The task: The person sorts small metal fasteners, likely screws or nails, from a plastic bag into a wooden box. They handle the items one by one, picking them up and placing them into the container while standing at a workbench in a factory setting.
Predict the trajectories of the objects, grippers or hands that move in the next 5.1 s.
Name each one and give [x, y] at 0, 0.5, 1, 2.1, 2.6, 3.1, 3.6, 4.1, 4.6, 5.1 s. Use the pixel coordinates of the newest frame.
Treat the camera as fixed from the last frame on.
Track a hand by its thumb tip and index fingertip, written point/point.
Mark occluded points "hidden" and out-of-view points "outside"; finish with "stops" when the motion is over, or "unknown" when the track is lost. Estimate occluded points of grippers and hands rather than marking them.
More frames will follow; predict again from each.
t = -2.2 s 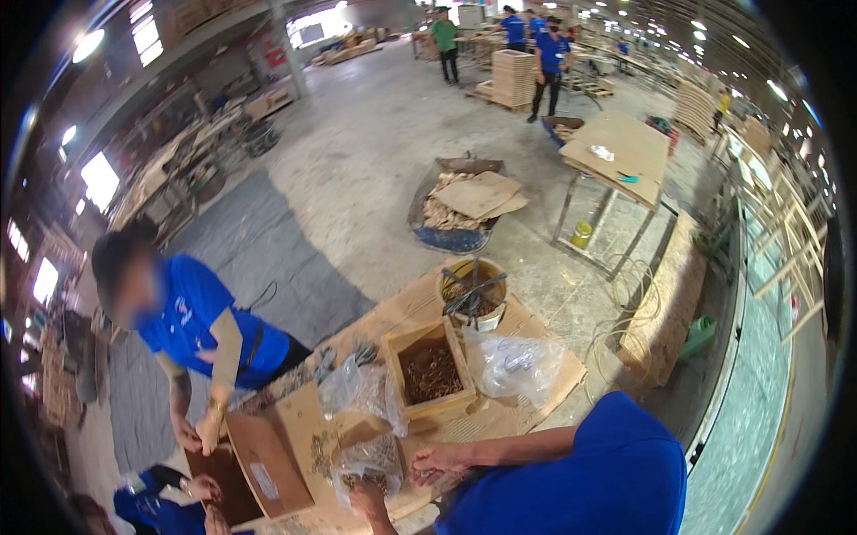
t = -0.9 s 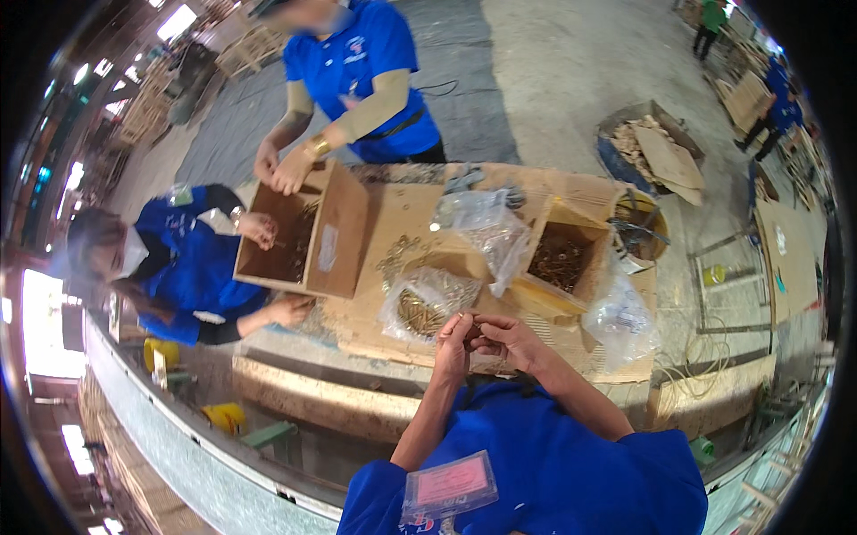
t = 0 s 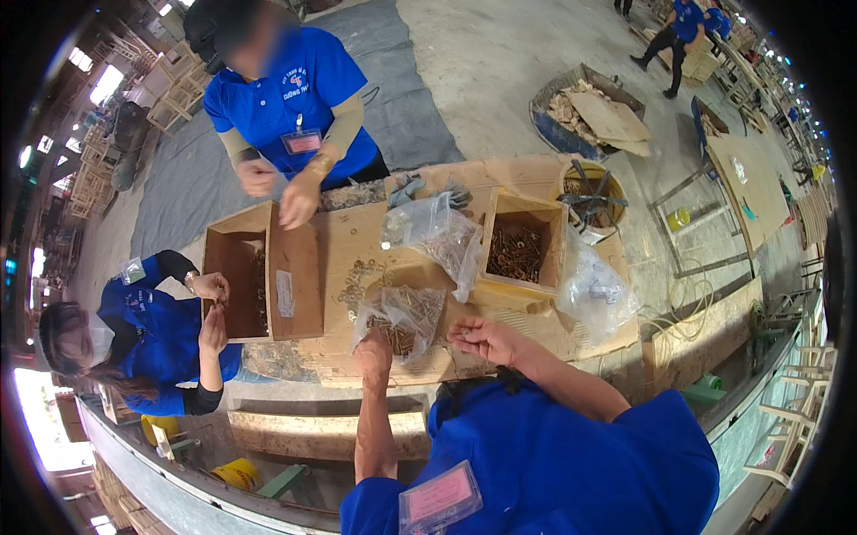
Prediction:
first bunch of brass screws: [446, 336] [452, 332] [456, 321] hidden [425, 324] [376, 364] [391, 359] [404, 355] [431, 359] [446, 345]
left hand: [383, 332]/[379, 333] [466, 332]/[463, 340] [473, 324]/[464, 318] [476, 313]/[468, 308] [435, 318]/[435, 313] [368, 353]/[371, 347] [391, 324]/[390, 327] [424, 337]/[423, 331] [449, 345]/[448, 336] [455, 343]/[454, 333]
right hand: [466, 333]/[455, 322] [470, 317]/[456, 311] [465, 311]/[452, 308] [472, 304]/[461, 296] [465, 311]/[454, 306] [463, 326]/[454, 333] [453, 340]/[445, 343] [461, 318]/[448, 332] [455, 328]/[444, 338] [457, 322]/[448, 334]

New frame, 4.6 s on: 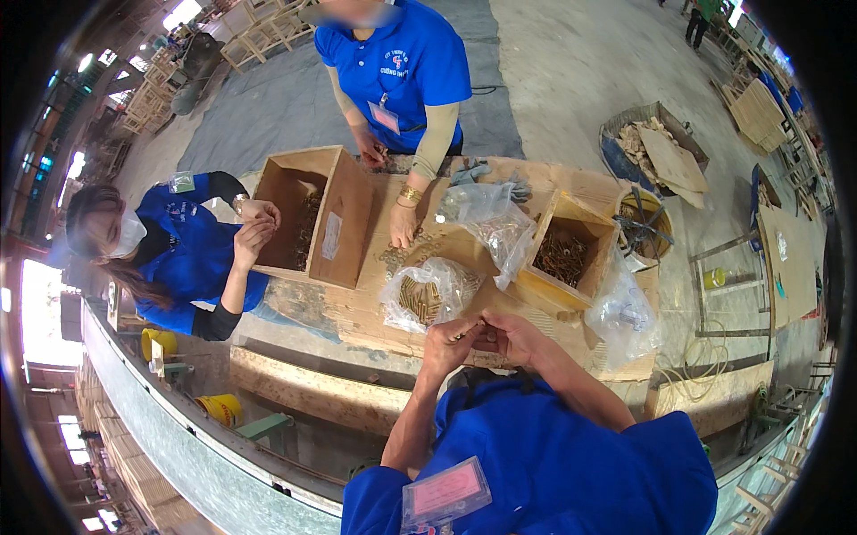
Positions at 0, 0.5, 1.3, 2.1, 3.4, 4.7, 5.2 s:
first bunch of brass screws: [458, 336] [476, 326] [485, 314] [413, 328] hidden hidden hidden
left hand: [479, 326]/[480, 317] [485, 325]/[487, 315] [485, 301]/[496, 303] [398, 310]/[412, 311] [375, 247]/[371, 240] [429, 309]/[403, 290] [445, 314]/[440, 309]
right hand: [489, 311]/[476, 319] [493, 305]/[480, 315] [508, 304]/[494, 302] [499, 329]/[489, 325] [484, 312]/[479, 313] [436, 248]/[440, 240] [417, 230]/[419, 219]

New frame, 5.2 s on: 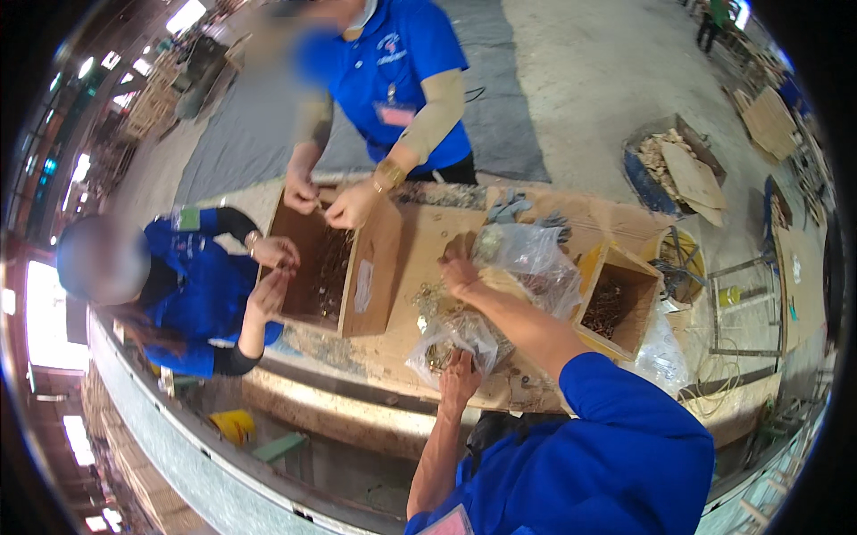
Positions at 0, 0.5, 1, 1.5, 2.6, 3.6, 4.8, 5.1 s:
handful of metal washers: hidden [451, 273] [511, 351] [524, 369] [522, 383] [519, 377] [513, 381] hidden
second bunch of brass screws: hidden hidden [441, 356] [516, 373] [491, 372] [507, 377] [502, 384] [446, 369]
left hand: [478, 361]/[473, 355] [471, 362]/[467, 360] [451, 359]/[444, 350] [524, 371]/[522, 368] [487, 370]/[490, 355] [514, 374]/[515, 365] [494, 374]/[506, 367] [450, 357]/[458, 365]
right hand: [444, 267]/[445, 255] [437, 268]/[432, 267] [502, 338]/[496, 345] [524, 373]/[516, 373] [523, 372]/[513, 370] [521, 375]/[507, 371] [520, 375]/[509, 376] [520, 367]/[510, 361]

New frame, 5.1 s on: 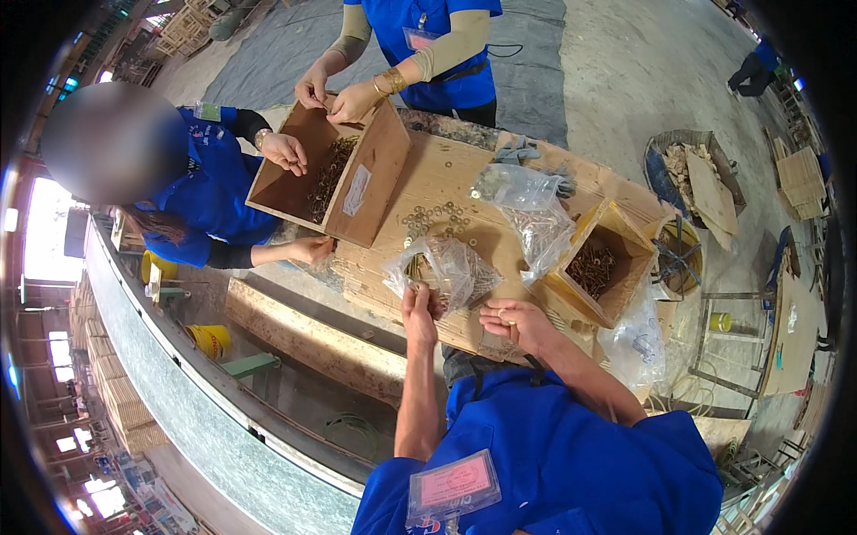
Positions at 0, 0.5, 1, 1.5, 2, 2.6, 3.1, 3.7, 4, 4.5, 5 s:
handful of metal washers: hidden hidden hidden hidden hidden [497, 320] [499, 315] [502, 310] [500, 315] [503, 299] hidden
second bunch of brass screws: [420, 293] [447, 307] [472, 320] [482, 320] [494, 320] [462, 318] [474, 317] [487, 315] [483, 318] [481, 313] [485, 320]
left hand: [427, 282]/[434, 291] [416, 267]/[412, 268] [477, 323]/[474, 331] [498, 322]/[494, 332] [502, 324]/[498, 322] [457, 309]/[464, 307] [420, 262]/[413, 264] [499, 320]/[494, 328] [495, 318]/[487, 324] [497, 307]/[493, 298] [504, 306]/[501, 290]
right hand: [497, 309]/[488, 301] [485, 319]/[473, 316] [488, 307]/[478, 308] [507, 310]/[498, 305] [508, 312]/[500, 314] [496, 319]/[488, 317] [496, 318]/[487, 316] [506, 304]/[497, 298] [503, 308]/[496, 303] [511, 288]/[497, 289] [505, 296]/[495, 290]

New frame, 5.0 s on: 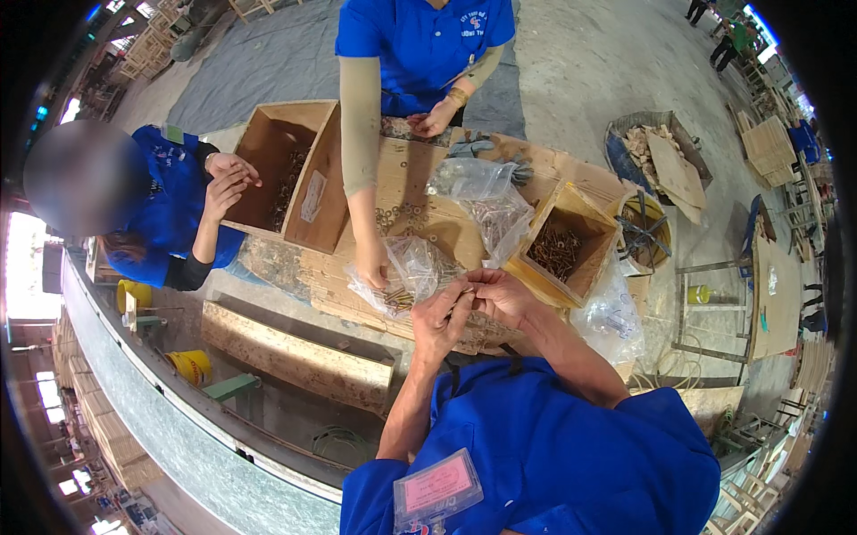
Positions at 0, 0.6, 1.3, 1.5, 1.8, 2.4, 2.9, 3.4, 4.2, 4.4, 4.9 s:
second bunch of brass screws: [451, 309] [375, 313] [377, 331] [395, 329] [389, 336] [315, 219] hidden hidden hidden hidden hidden
third bunch of brass screws: hidden hidden hidden hidden hidden hidden hidden hidden [418, 299] [423, 307] [453, 309]
left hand: [470, 293]/[465, 278] [376, 313]/[375, 303] [364, 320]/[377, 317] [384, 322]/[397, 316] [380, 329]/[388, 321] [316, 214]/[323, 214] [290, 143]/[291, 148] [295, 145]/[285, 151] [412, 304]/[408, 293] [421, 305]/[424, 303] [456, 313]/[453, 308]
right hand: [471, 285]/[461, 280] [466, 318]/[468, 309] [448, 331]/[448, 329] [456, 320]/[451, 319] [454, 316]/[452, 321] [396, 280]/[400, 279] [401, 287]/[405, 290] [398, 313]/[399, 310] [425, 305]/[417, 298] [451, 294]/[438, 286] [469, 295]/[458, 290]

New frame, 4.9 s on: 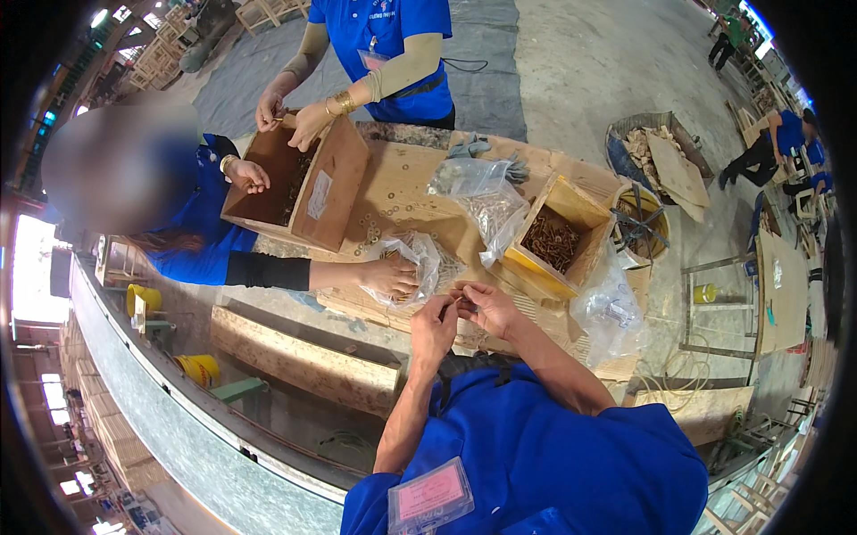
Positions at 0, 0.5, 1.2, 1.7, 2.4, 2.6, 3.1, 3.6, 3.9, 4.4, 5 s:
third bunch of brass screws: [451, 302] [452, 292] [450, 280] [449, 270] [425, 286] [419, 290] [405, 300] [446, 303] [442, 306] [438, 317] [430, 300]
left hand: [454, 304]/[451, 300] [457, 302]/[450, 281] [448, 301]/[456, 277] [455, 265]/[456, 256] [406, 280]/[393, 280] [417, 281]/[401, 288] [407, 302]/[411, 299] [447, 305]/[450, 294] [447, 305]/[447, 290] [433, 297]/[444, 298] [413, 292]/[425, 294]
right hand: [466, 288]/[456, 284] [462, 284]/[451, 276] [451, 265]/[444, 271] [463, 274]/[463, 280] [454, 285]/[446, 288] [460, 289]/[454, 294] [455, 300]/[450, 301] [459, 288]/[446, 296] [462, 295]/[446, 300] [462, 304]/[444, 301] [457, 299]/[449, 296]

